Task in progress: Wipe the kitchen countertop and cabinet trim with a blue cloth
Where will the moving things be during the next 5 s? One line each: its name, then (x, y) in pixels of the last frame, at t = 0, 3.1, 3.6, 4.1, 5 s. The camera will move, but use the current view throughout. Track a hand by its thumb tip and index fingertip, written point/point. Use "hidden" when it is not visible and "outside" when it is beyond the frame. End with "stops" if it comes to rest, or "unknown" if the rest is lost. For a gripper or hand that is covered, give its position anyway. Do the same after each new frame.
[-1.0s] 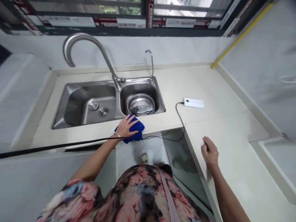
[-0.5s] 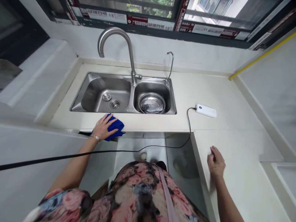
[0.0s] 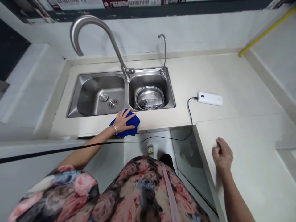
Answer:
blue cloth: (126, 123) (111, 125) (113, 124) (78, 124) (103, 124)
left hand: (134, 127)/(135, 115) (112, 122)/(105, 117) (115, 120)/(112, 114) (79, 120)/(69, 120) (106, 118)/(98, 114)

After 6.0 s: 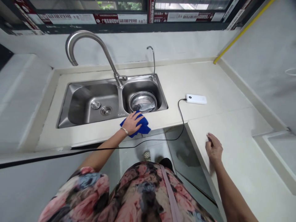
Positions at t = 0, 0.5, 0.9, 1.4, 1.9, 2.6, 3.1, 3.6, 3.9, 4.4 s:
blue cloth: (136, 125) (93, 133) (137, 121) (163, 113) (154, 118) (145, 120) (164, 116) (130, 122) (103, 134) (103, 134)
left hand: (141, 124)/(143, 117) (99, 129)/(97, 120) (143, 122)/(144, 114) (169, 112)/(171, 106) (159, 120)/(162, 115) (153, 125)/(154, 113) (170, 118)/(170, 108) (137, 122)/(139, 113) (109, 135)/(111, 124) (111, 135)/(109, 122)

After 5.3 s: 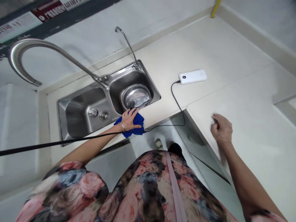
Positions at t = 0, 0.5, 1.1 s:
blue cloth: (130, 123) (119, 132) (84, 144)
left hand: (141, 127)/(139, 109) (124, 131)/(124, 121) (86, 138)/(80, 136)

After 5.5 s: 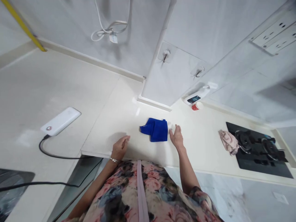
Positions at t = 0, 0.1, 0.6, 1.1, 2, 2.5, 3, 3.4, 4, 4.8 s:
blue cloth: (155, 129) (155, 129) (166, 149) (129, 117) (123, 111) (123, 110) (126, 119) (125, 120) (122, 117) (85, 91)
left hand: (128, 140)/(130, 137) (128, 142)/(130, 138) (121, 145)/(121, 137) (122, 146)/(121, 138) outside outside outside outside outside outside

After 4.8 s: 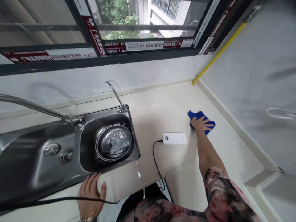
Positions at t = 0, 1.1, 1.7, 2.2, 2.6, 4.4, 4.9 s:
blue cloth: (201, 121) (149, 125) (165, 118) (175, 106) (157, 106) hidden (189, 208)
left hand: (104, 184)/(102, 172) (104, 182)/(102, 172) (94, 187)/(93, 177) (93, 190)/(92, 179) (95, 191)/(95, 180) outside outside
right hand: (196, 117)/(203, 117) (142, 126)/(146, 117) (162, 119)/(163, 111) (168, 104)/(175, 101) (151, 106)/(154, 101) unknown

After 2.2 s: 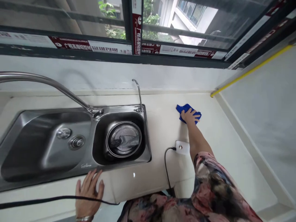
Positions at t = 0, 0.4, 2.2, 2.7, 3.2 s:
blue cloth: (189, 114) (171, 111) hidden outside outside
left hand: (100, 183)/(100, 172) (101, 185)/(103, 174) outside outside outside
right hand: (183, 111)/(190, 109) (166, 109)/(169, 105) unknown

